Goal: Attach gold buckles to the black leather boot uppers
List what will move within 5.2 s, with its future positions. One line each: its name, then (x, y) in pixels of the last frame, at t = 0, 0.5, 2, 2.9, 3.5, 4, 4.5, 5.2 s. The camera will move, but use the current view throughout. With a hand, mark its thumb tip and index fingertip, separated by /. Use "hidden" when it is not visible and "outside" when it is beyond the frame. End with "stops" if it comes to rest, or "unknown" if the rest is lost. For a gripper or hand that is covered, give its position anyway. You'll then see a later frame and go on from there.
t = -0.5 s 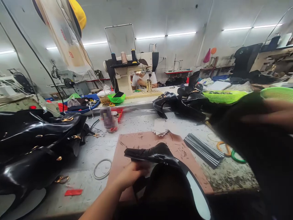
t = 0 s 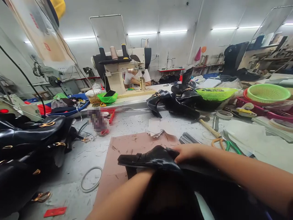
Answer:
black leather boot upper with gold buckle: (166, 183) (162, 184) outside outside outside outside outside hidden
black fabric boot lining: (220, 193) (222, 210) hidden hidden hidden hidden hidden hidden
right hand: (177, 163)/(173, 157) (164, 158)/(163, 151) outside outside (166, 197)/(172, 204) (158, 182)/(163, 188) (158, 175)/(169, 183) (161, 180)/(171, 188)

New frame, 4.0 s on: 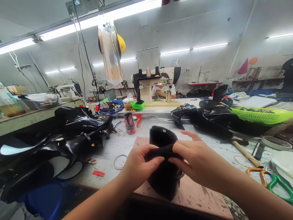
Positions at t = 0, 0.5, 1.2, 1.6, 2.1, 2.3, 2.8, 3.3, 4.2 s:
black leather boot upper with gold buckle: (164, 168) (164, 168) (164, 168) (162, 168) (167, 183) (175, 190) (176, 192) (176, 196) (171, 196)
left hand: (163, 159)/(163, 155) (163, 156)/(163, 156) (164, 157)/(162, 158) (153, 166)/(153, 165) (152, 175)/(161, 175) (163, 177)/(155, 178) (159, 182)/(166, 180) (166, 164)/(163, 170) (152, 148)/(144, 163)
right hand: (173, 155)/(176, 161) (174, 152)/(181, 160) (176, 155)/(182, 161) (168, 155)/(174, 163) (168, 163)/(177, 169) (173, 168)/(180, 173) (176, 172)/(180, 181) (174, 172)/(178, 180) (168, 180)/(174, 186)

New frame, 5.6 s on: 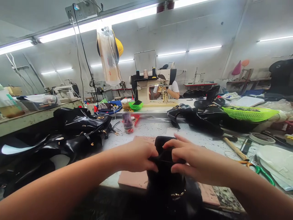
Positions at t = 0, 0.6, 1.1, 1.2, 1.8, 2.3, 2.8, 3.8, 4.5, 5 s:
black leather boot upper with gold buckle: (173, 188) (171, 195) (178, 201) (179, 198) (176, 193) (178, 191) (179, 195) (179, 188) (173, 185) (172, 192)
left hand: (156, 172)/(153, 171) (155, 175)/(154, 171) (149, 183)/(163, 175) (158, 177)/(166, 171) (160, 177)/(173, 168) (153, 167)/(158, 167) (171, 172)/(170, 170) (169, 167)/(175, 166) (172, 165)/(177, 171) (168, 175)/(173, 183)
right hand: (173, 167)/(179, 170) (176, 172)/(183, 172) (175, 164)/(187, 171) (177, 164)/(187, 171) (182, 162)/(193, 169) (181, 168)/(187, 174) (178, 164)/(180, 170) (177, 160)/(186, 162) (174, 172)/(180, 174) (175, 182)/(184, 181)

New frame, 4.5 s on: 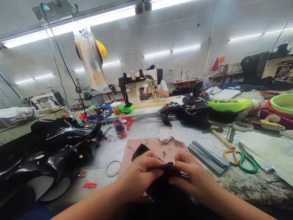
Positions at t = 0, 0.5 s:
black leather boot upper with gold buckle: (167, 193) (168, 199)
left hand: (164, 171)/(169, 176) (161, 183)/(167, 191)
right hand: (167, 177)/(174, 177) (171, 186)/(180, 184)

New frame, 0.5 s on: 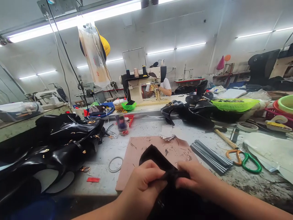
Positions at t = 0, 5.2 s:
black leather boot upper with gold buckle: (172, 196) (165, 190)
right hand: (174, 183)/(183, 181) (179, 203)/(172, 200)

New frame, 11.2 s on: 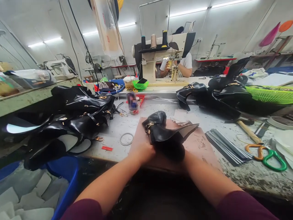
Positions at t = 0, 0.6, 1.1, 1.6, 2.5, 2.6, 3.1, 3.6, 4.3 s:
black leather boot upper with gold buckle: hidden (166, 136) (175, 133) (170, 126) (158, 135) (160, 135) (165, 132) stops

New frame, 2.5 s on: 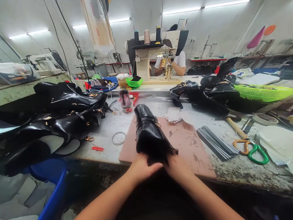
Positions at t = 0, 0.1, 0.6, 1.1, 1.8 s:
black leather boot upper with gold buckle: (151, 134) (153, 135) (158, 131) stops
left hand: (156, 165)/(155, 156) (155, 160)/(155, 153) (158, 156)/(156, 153) (159, 159)/(155, 153) (172, 185)/(171, 163)
right hand: (166, 161)/(163, 158) (166, 160)/(166, 159) (172, 153)/(171, 154) (173, 154)/(174, 155) (175, 149)/(177, 153)

